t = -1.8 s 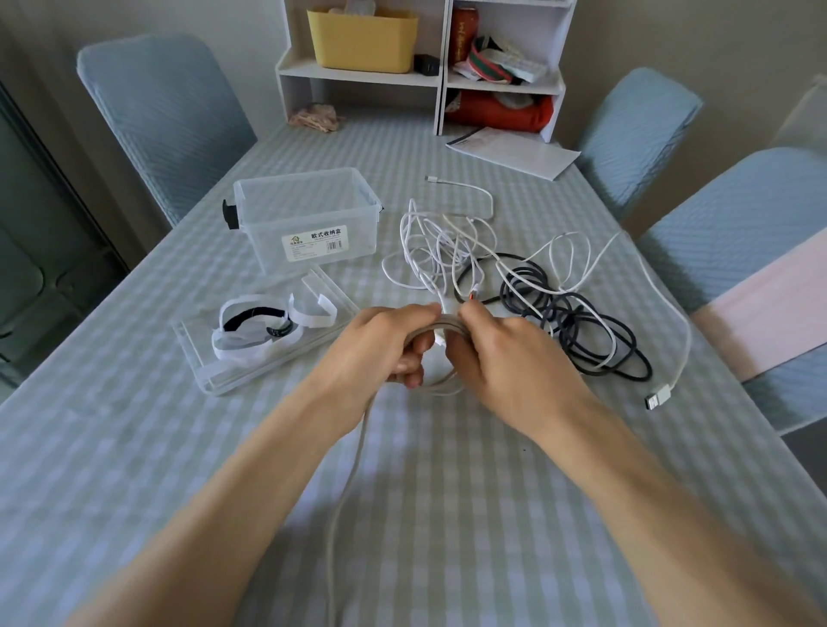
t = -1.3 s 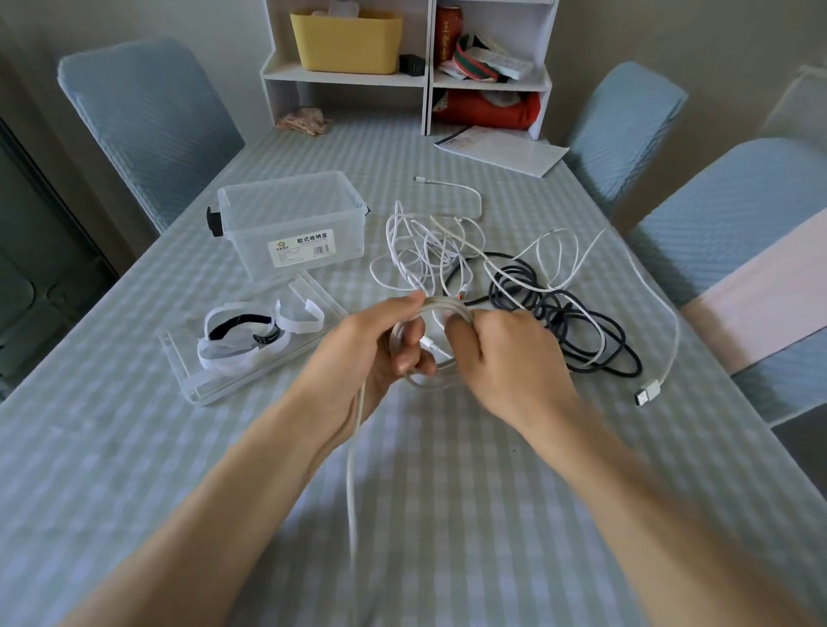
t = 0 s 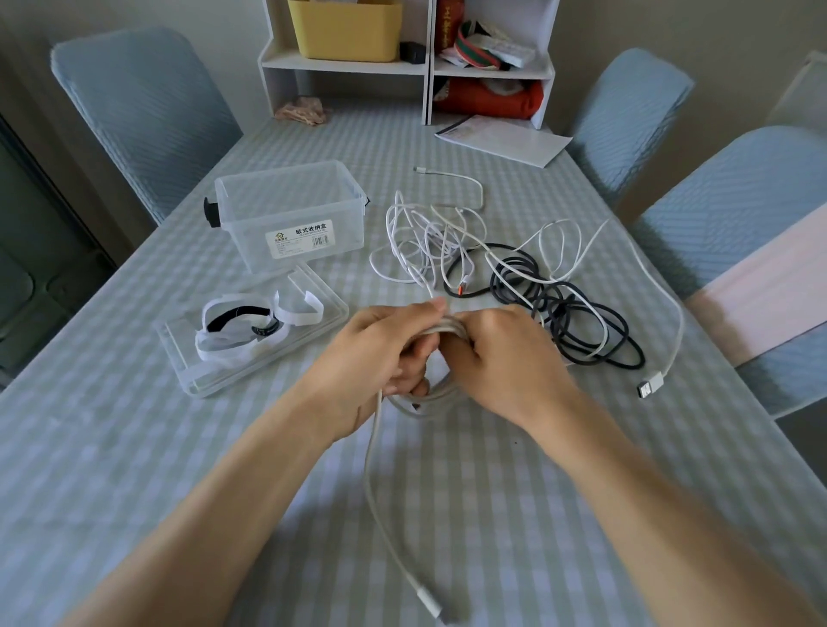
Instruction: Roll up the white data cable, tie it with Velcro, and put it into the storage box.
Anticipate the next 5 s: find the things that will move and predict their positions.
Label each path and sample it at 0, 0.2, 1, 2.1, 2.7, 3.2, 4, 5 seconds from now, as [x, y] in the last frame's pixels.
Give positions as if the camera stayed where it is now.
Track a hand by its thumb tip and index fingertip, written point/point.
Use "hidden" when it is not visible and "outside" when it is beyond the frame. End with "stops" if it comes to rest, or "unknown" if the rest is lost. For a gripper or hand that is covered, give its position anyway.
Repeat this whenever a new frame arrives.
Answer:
white data cable: [428, 362] [443, 332] [430, 345] [436, 361] [450, 341] [452, 335] [412, 355] [424, 352]
left hand: [445, 303]/[416, 354] [438, 284]/[431, 336] [436, 291]/[416, 333] [444, 318]/[436, 348] [398, 282]/[436, 323] [421, 312]/[451, 330] [404, 309]/[400, 302] [387, 329]/[379, 304]
right hand: [444, 327]/[458, 359] [462, 301]/[489, 347] [441, 316]/[471, 345] [445, 322]/[458, 329] [464, 305]/[484, 336] [470, 299]/[478, 332] [438, 363]/[429, 373] [436, 339]/[420, 342]

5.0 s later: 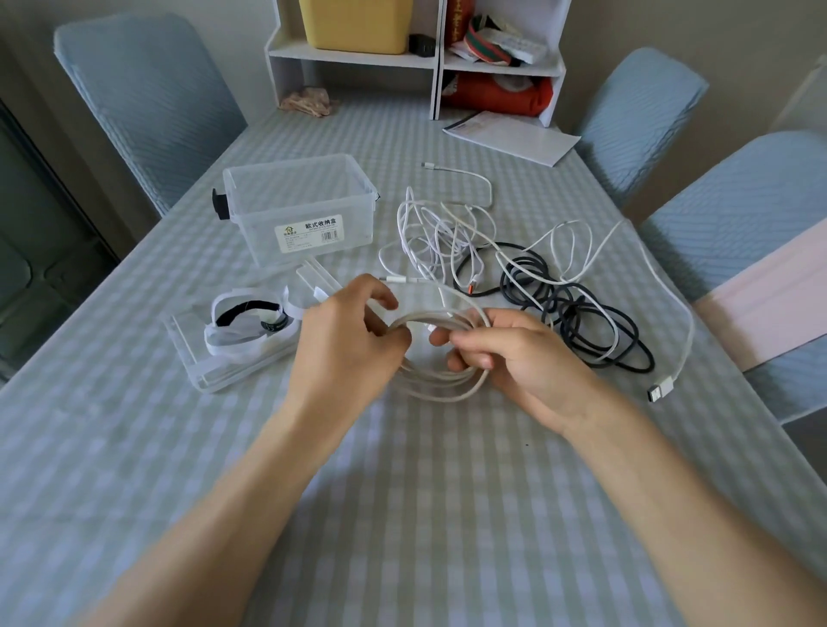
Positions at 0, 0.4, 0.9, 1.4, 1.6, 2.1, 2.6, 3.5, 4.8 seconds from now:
white data cable: [437, 352] [444, 372] [466, 346] [480, 330] [476, 341] [458, 355] [439, 358] [437, 367] [423, 333]
left hand: [400, 327]/[392, 303] [403, 350]/[440, 325] [432, 352]/[435, 332] [402, 336]/[407, 334] [400, 305]/[409, 314] [376, 299]/[392, 309] [456, 347]/[452, 317] [419, 345]/[409, 345] [391, 310]/[408, 324]
right hand: [448, 339]/[432, 341] [457, 353]/[444, 356] [486, 331]/[469, 324] [501, 321]/[500, 312] [497, 326]/[486, 320] [475, 343]/[461, 344] [458, 338]/[445, 338] [458, 344]/[459, 361] [460, 307]/[458, 323]

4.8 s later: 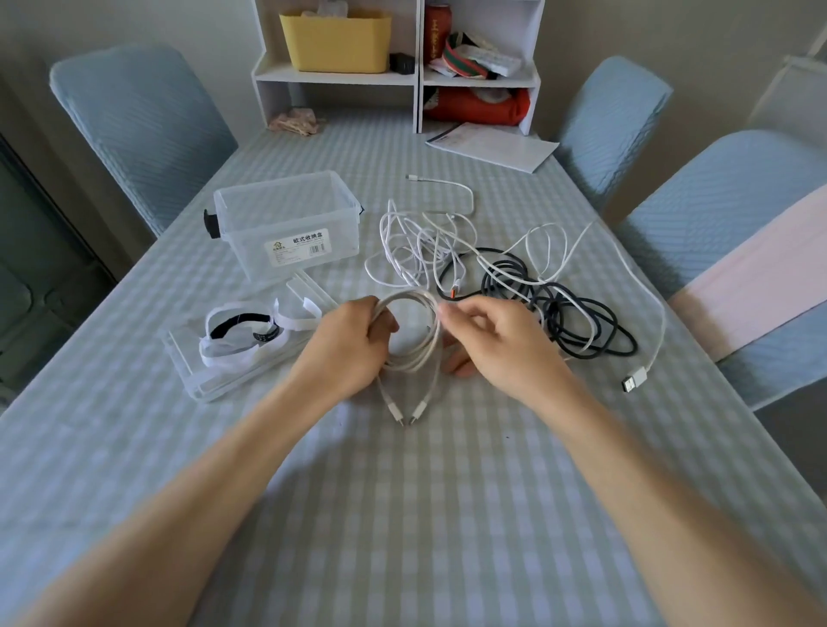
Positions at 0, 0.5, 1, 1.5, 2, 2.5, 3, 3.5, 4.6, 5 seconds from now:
white data cable: [407, 336] [385, 346] [382, 351] [384, 354] [387, 362] [380, 362] [377, 355] [379, 358] [385, 367] [379, 368]
left hand: [376, 316]/[393, 329] [359, 321]/[354, 326] [349, 334]/[349, 323] [355, 354]/[357, 305] [378, 347]/[381, 318] [387, 363]/[382, 315] [356, 365]/[376, 351] [373, 389]/[371, 376] [380, 386]/[360, 394] [376, 385]/[364, 384]
right hand: [439, 309]/[440, 325] [422, 379]/[408, 367] [389, 395]/[401, 397] [402, 371]/[437, 368] [427, 401]/[413, 372] [385, 394]/[388, 386] [373, 395]/[408, 371] [394, 385]/[404, 374] [397, 382]/[393, 376] [395, 376]/[382, 342]

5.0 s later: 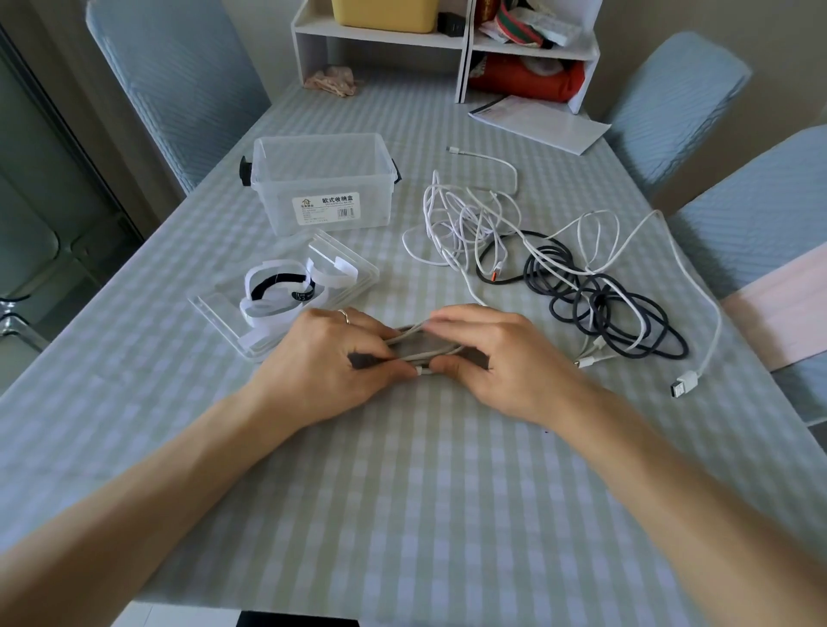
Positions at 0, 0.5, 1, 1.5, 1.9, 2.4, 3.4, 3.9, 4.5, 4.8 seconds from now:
white data cable: [416, 348] [407, 351] [415, 366] [428, 374] [431, 374] [429, 375] [423, 370] [444, 363] [429, 368] [422, 357]
left hand: [413, 365]/[399, 363] [407, 368]/[391, 367] [412, 381]/[403, 370] [419, 395]/[434, 374] [425, 390]/[421, 385] [421, 387]/[424, 379] [419, 387]/[388, 372] [421, 362]/[395, 356] [401, 379]/[382, 378] [404, 372]/[405, 299]
right hand: [431, 357]/[419, 321] [411, 372]/[432, 345] [429, 386]/[427, 342] [442, 401]/[443, 369] [448, 384]/[454, 379] [447, 406]/[441, 352] [437, 370]/[450, 371] [452, 378]/[446, 336] [445, 364]/[442, 336] [452, 352]/[450, 332]

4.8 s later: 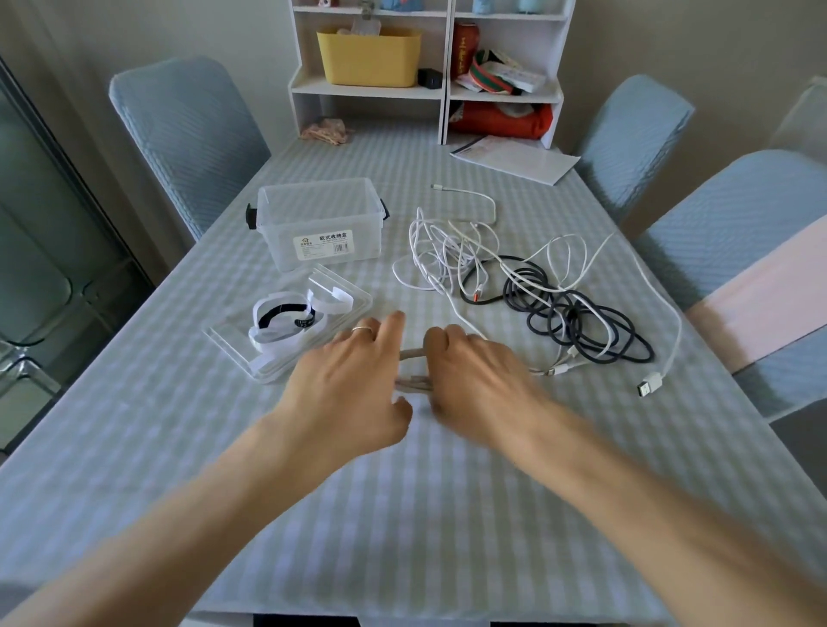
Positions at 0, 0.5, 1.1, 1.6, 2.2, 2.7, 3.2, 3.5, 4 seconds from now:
white data cable: [412, 371] [428, 372] [417, 373] [392, 376] [386, 379] [305, 334] [282, 320] [332, 346] [376, 379]
white Velcro strap: [331, 305] [331, 305] [331, 305] [331, 305] [331, 305] [331, 305] [346, 284] [407, 374] [443, 422]
left hand: [396, 385]/[394, 320] [377, 389]/[392, 371] [390, 356]/[394, 346] [340, 406]/[350, 385] [334, 401]/[346, 383] [289, 336]/[281, 338] [274, 333]/[269, 340] [326, 355]/[318, 367] [358, 394]/[349, 399]
right hand: [438, 365]/[436, 347] [427, 365]/[441, 352] [415, 362]/[437, 367] [398, 386]/[410, 368] [381, 380]/[379, 375] [368, 326]/[368, 307] [352, 305]/[350, 305] [421, 382]/[416, 383] [435, 422]/[444, 387]

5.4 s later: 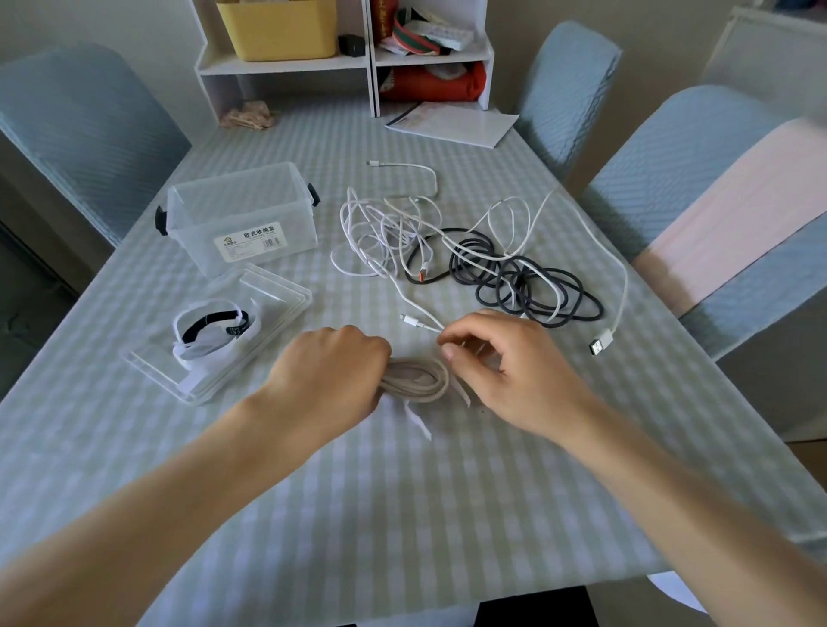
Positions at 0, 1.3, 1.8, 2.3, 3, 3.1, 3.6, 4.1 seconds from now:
white data cable: [398, 379] [334, 365] [349, 380] [400, 384] [414, 382] [415, 386] [398, 392] [396, 400]
white Velcro strap: [421, 416] [432, 393] [417, 407] [424, 421] [422, 412] [420, 412] [411, 405] [411, 405]
left hand: [377, 362]/[367, 366] [334, 371]/[310, 390] [333, 389]/[315, 394] [372, 375]/[361, 378] [376, 369]/[377, 373] [376, 371]/[374, 375] [396, 412]/[383, 345] [382, 412]/[389, 389]
right hand: [446, 350]/[439, 346] [392, 369]/[445, 372] [399, 408]/[412, 375] [408, 426]/[406, 375] [425, 421]/[412, 365] [424, 424]/[415, 381] [424, 406]/[423, 397] [428, 403]/[420, 394]

